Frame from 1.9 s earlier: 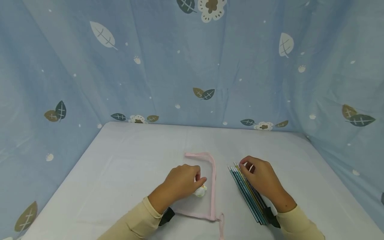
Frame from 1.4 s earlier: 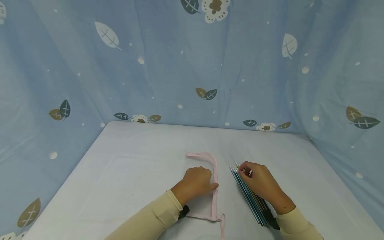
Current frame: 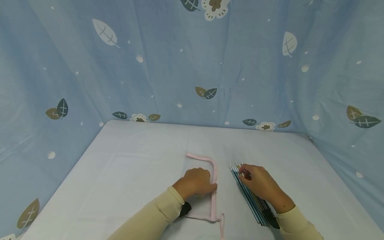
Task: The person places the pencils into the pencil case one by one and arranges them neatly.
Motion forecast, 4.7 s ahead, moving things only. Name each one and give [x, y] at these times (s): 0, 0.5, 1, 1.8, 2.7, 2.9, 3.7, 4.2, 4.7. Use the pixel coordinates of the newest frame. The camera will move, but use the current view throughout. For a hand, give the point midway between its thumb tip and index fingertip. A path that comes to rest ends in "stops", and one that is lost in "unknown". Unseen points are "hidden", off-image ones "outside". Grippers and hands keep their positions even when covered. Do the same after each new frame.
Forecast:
teal pencil: hidden hidden hidden hidden [243, 194] [243, 194] [241, 185] [241, 182] [239, 177]
left hand: [209, 190] [205, 189] [199, 190] stops
right hand: [238, 179] [238, 179] [238, 180] [237, 183] [234, 187] [235, 187] [234, 182] [235, 178] [235, 172]

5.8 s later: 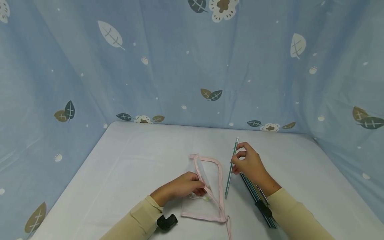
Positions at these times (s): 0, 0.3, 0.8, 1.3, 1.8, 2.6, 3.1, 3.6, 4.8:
teal pencil: [232, 168] [226, 167] [220, 171] [212, 183] [210, 187] stops
left hand: [205, 190] [207, 189] [208, 188] [208, 188] [204, 185] [198, 175] stops
right hand: [233, 154] [229, 151] [221, 153] [210, 162] [206, 168] [206, 167] [219, 163] [233, 161] [238, 173]

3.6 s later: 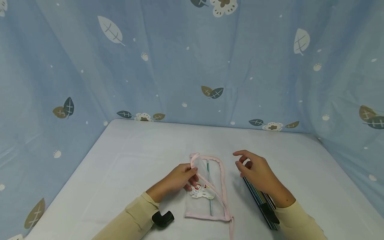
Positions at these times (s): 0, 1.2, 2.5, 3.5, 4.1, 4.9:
dark navy pencil: hidden [251, 194] [250, 191] [238, 174] [225, 174] [217, 184]
right hand: [234, 160] [239, 173] [237, 174] [239, 150] [225, 152] [215, 160]

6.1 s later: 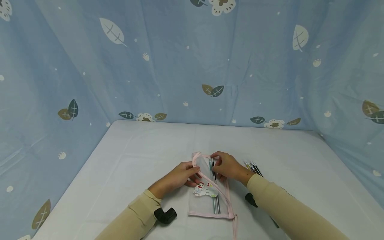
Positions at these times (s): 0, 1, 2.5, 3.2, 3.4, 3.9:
right hand: [210, 165] [230, 156] [243, 170] stops

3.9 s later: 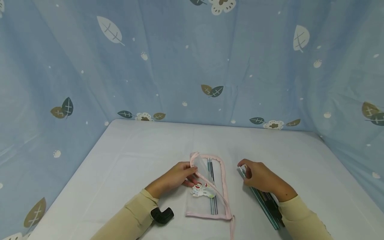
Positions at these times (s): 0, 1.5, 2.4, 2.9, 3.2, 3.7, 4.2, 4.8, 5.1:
light blue-green pencil: [252, 191] [250, 182] [231, 170] [223, 175] [221, 180] [217, 183] stops
right hand: [242, 175] [242, 155] [233, 145] [221, 151] [217, 155] [214, 158] [211, 161] stops

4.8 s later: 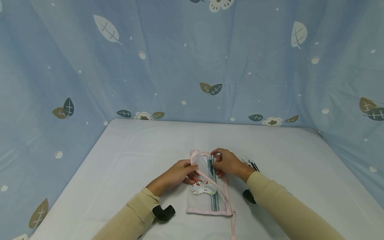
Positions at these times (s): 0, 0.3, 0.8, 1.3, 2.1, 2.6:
right hand: [210, 161] [209, 161] [210, 160] [220, 155] [240, 158] [243, 170]

